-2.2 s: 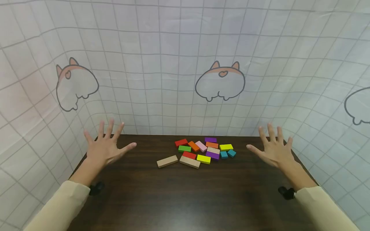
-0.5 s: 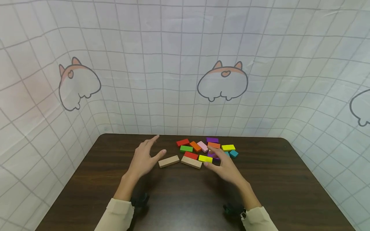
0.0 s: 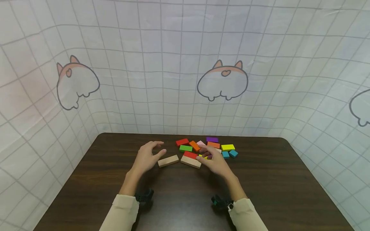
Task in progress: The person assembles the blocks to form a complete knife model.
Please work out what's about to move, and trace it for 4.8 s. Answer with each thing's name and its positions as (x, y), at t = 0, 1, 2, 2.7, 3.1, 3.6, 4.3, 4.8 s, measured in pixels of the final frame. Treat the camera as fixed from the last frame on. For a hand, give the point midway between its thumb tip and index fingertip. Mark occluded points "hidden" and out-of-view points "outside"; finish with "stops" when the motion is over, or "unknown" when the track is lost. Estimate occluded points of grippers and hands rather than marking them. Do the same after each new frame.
long natural wooden block: (168, 161) (168, 160) (169, 165) (169, 166) (169, 167) stops
long natural wooden block: (191, 162) (191, 162) (194, 169) (196, 170) (195, 170) (192, 170) stops
left hand: (165, 146) (164, 160) (164, 162) stops
right hand: (196, 150) (194, 162) (199, 167) (202, 168) (201, 168) (198, 168) stops

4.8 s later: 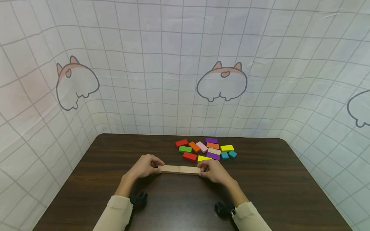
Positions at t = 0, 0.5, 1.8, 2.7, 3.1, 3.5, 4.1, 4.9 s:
yellow block: (204, 158) (204, 158) (204, 163) (212, 166) (213, 172) (210, 171) stops
right hand: (197, 169) (202, 163) (206, 162) (213, 164) (214, 169) (211, 169) stops

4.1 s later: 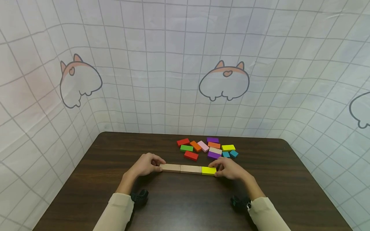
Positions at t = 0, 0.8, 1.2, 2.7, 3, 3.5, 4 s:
purple block: (214, 155) (214, 155) (214, 155) (214, 159) (215, 159) (222, 162) (229, 169)
right hand: (210, 168) (210, 168) (216, 158) (214, 159) (215, 158) (222, 160) (229, 168)

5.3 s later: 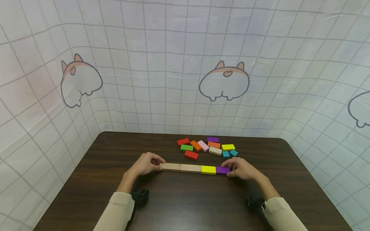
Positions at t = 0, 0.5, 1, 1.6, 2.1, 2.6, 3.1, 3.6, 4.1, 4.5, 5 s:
yellow block: (228, 147) (228, 147) (228, 147) (228, 147) (228, 147) (228, 147) (230, 147) (236, 147) (242, 157) (243, 167) (239, 170)
right hand: (222, 169) (222, 168) (222, 167) (236, 148) (232, 145) (229, 144) (230, 145) (235, 146) (240, 156) (241, 165) (238, 168)

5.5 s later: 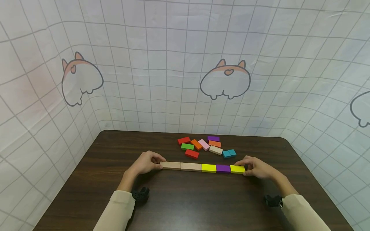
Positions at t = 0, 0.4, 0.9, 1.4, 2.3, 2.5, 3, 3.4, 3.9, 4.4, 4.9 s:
short pale wooden block: (216, 150) (216, 150) (216, 150) (216, 150) (216, 150) (216, 150) (216, 150) (216, 150) (216, 152) (216, 160) (211, 174)
right hand: (236, 167) (235, 167) (235, 166) (235, 166) (221, 148) (219, 148) (216, 148) (216, 149) (215, 151) (214, 159) (211, 172)

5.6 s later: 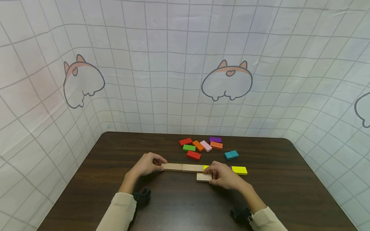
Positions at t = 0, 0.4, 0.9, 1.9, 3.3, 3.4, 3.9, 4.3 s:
short pale wooden block: (204, 177) (204, 178) (201, 176) (197, 175) stops
right hand: (205, 175) (206, 176) (203, 174) (199, 173) (203, 158) (203, 156) (196, 154) (195, 155)

